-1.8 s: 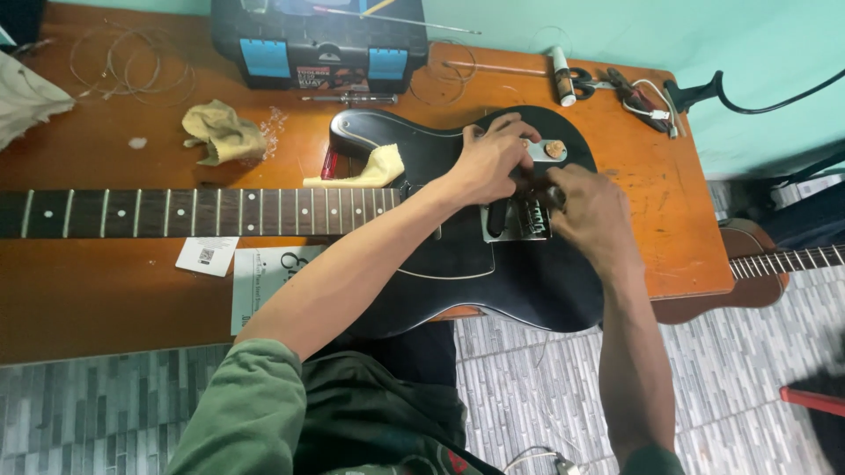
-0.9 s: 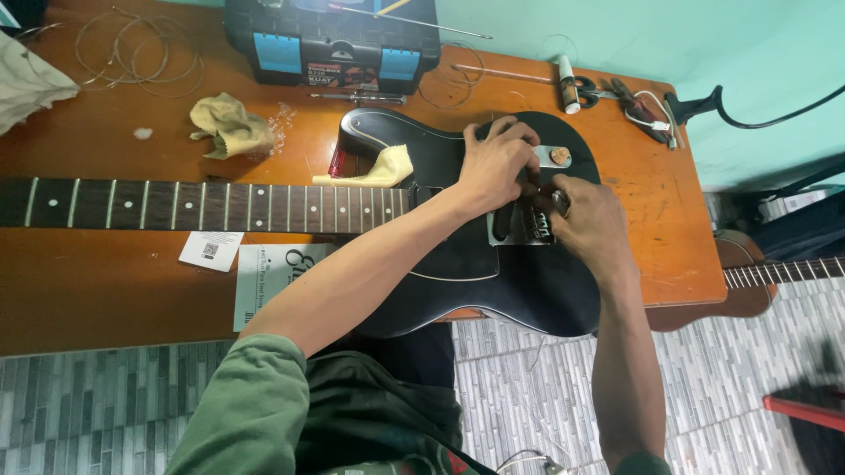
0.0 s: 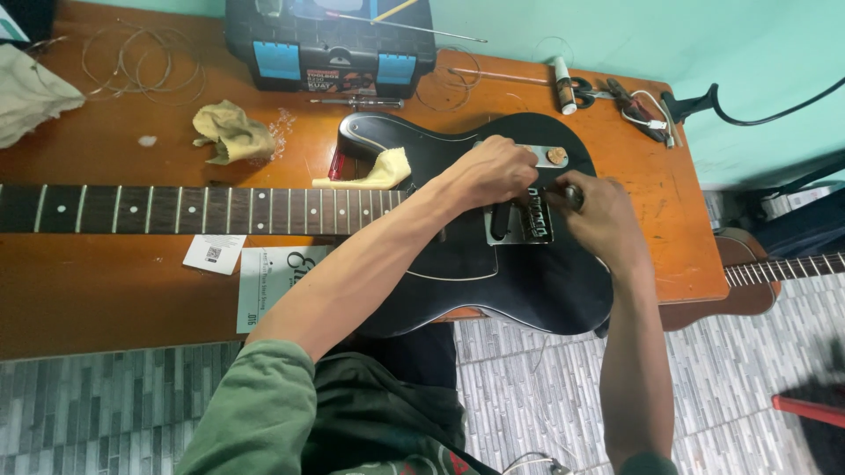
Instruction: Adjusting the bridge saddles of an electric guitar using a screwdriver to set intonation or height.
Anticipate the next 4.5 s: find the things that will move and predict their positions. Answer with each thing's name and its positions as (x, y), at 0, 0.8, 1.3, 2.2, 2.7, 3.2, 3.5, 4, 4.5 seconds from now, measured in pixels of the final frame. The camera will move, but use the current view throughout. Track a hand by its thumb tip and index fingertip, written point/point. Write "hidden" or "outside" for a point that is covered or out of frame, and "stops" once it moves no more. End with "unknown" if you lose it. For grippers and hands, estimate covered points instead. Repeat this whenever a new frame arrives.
small dark-handled screwdriver: (570, 195) (565, 192) (550, 195) (549, 193) (549, 194) (562, 199) (550, 195) (558, 193) (567, 192)
right hand: (547, 200)/(550, 192) (550, 197)/(560, 211) (545, 216)/(542, 207) (557, 220)/(547, 199) (557, 220)/(548, 199) (553, 214)/(552, 209) (545, 210)/(542, 209) (542, 194)/(548, 197) (545, 191)/(550, 197)

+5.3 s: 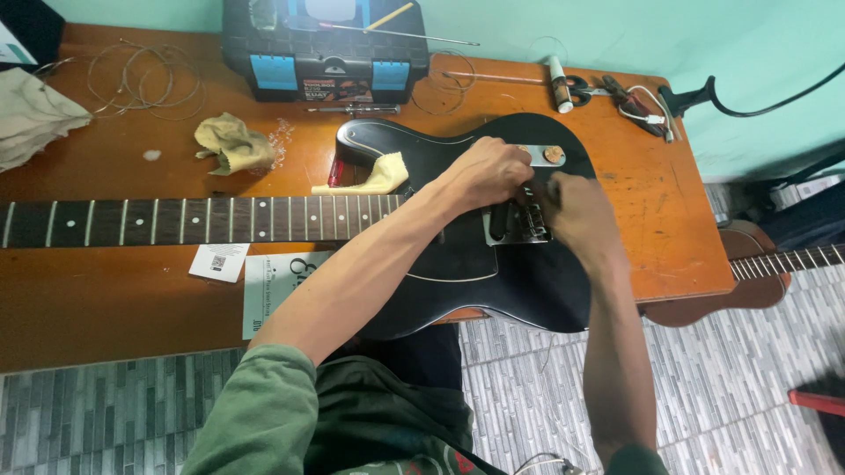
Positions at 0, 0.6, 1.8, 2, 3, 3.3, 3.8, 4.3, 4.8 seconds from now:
small dark-handled screwdriver: (552, 191) (553, 202) (576, 209) (573, 210) (544, 218) stops
left hand: (532, 195)/(511, 180) (520, 181)/(511, 181) (513, 179)/(506, 181) (522, 196)/(508, 186) (520, 197)/(530, 191) (519, 195)/(529, 199) (519, 203)/(527, 202) (521, 200)/(526, 198) (521, 200)/(521, 198)
right hand: (535, 197)/(545, 205) (531, 206)/(535, 203) (552, 213)/(546, 207) (550, 213)/(542, 205) (526, 215)/(552, 214) stops

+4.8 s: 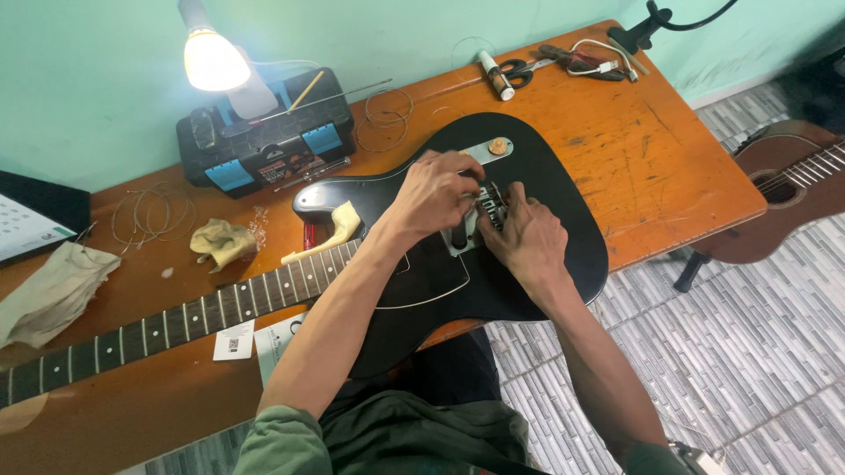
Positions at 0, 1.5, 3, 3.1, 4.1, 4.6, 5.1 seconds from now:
small dark-handled screwdriver: (499, 215) (497, 211) (497, 212) (497, 213) (507, 187) (518, 189) (508, 189)
left hand: (475, 201)/(474, 199) (473, 176)/(471, 190) (480, 190)/(477, 193) (479, 194)/(479, 192) (483, 199)/(481, 191) (485, 193)/(473, 188) (483, 190)/(473, 184)
right hand: (481, 215)/(508, 208) (488, 225)/(491, 200) (482, 224)/(489, 202) (482, 224)/(488, 201) (488, 200)/(484, 191) (508, 202)/(491, 190) (486, 198)/(487, 192)

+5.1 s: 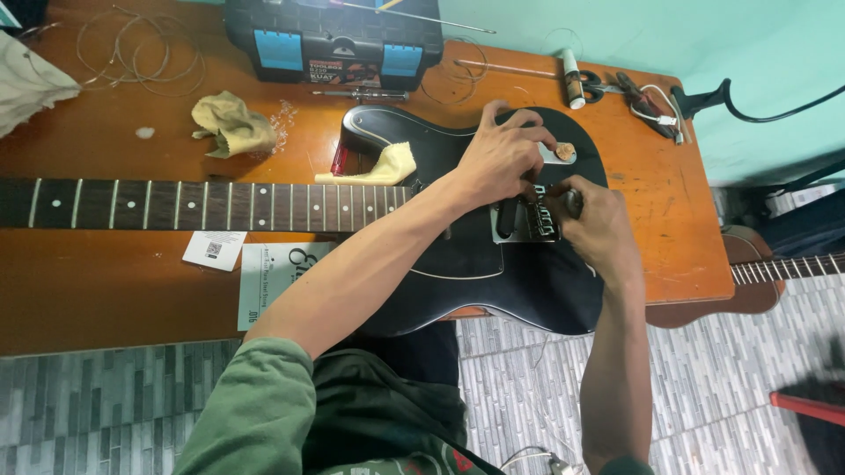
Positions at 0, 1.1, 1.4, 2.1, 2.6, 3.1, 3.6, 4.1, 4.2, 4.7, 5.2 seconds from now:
small dark-handled screwdriver: (570, 202) (557, 233) (555, 234) (557, 240) (550, 243) (552, 244) (548, 248) (546, 247) (550, 247) stops
left hand: (534, 191)/(530, 182) (530, 203)/(538, 197) (531, 200)/(534, 200) (528, 190)/(527, 200) (529, 194)/(524, 200) (526, 194)/(531, 201) (533, 196)/(554, 192) (532, 190)/(580, 198) (538, 186)/(594, 192) (533, 191)/(584, 194) (531, 184)/(582, 198)
right hand: (545, 202)/(547, 197) (532, 246)/(530, 221) (536, 243)/(529, 223) (538, 245)/(535, 223) (543, 253)/(548, 217) (543, 250)/(550, 217) (543, 249)/(548, 219) (540, 253)/(545, 226) (545, 249)/(551, 222) (541, 252)/(546, 218) (548, 251)/(546, 218)

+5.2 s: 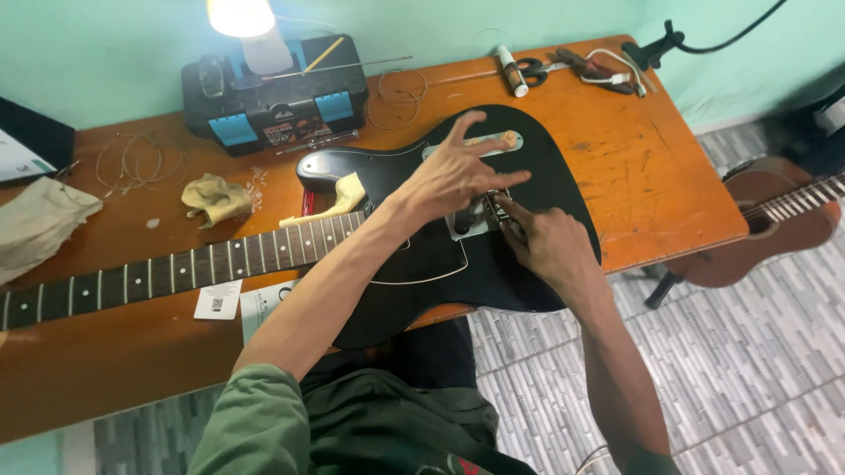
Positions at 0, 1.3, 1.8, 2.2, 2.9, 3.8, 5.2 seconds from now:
small dark-handled screwdriver: (515, 230) (522, 225) (521, 227) (519, 228) (517, 223) (500, 191) (500, 192)
left hand: (479, 176)/(525, 176) (472, 173)/(510, 165) (481, 175)/(496, 177) (485, 186)/(485, 187) stops
right hand: (508, 233)/(501, 204) (507, 228)/(502, 199) (506, 228)/(499, 197) (507, 230)/(501, 200) (505, 225)/(499, 195) (488, 198)/(504, 194) (481, 197)/(513, 187)

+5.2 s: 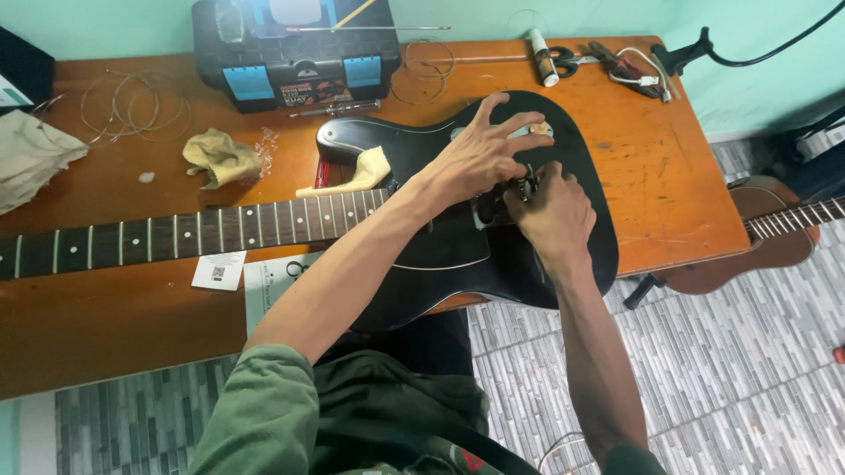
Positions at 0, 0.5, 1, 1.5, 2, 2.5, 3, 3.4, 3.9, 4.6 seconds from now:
small dark-handled screwdriver: (527, 187) (562, 190) (537, 193) (527, 190) (522, 184) (550, 198) (548, 186) (542, 175) (545, 179) (554, 184)
left hand: (509, 167)/(512, 179) (505, 172)/(505, 182) (500, 170)/(505, 180) (505, 172)/(509, 180) (515, 155)/(538, 153) (515, 169)/(494, 182) (506, 159)/(502, 177) (504, 176)/(512, 173) (509, 177)/(503, 173) (522, 168)/(515, 167)
right hand: (508, 191)/(540, 183) (540, 196)/(548, 176) (510, 198)/(540, 194) (507, 188)/(540, 195) (503, 181)/(539, 191) (516, 199)/(535, 182) (526, 188)/(523, 180) (514, 179)/(521, 183) (539, 190)/(521, 177) (531, 188)/(522, 180)

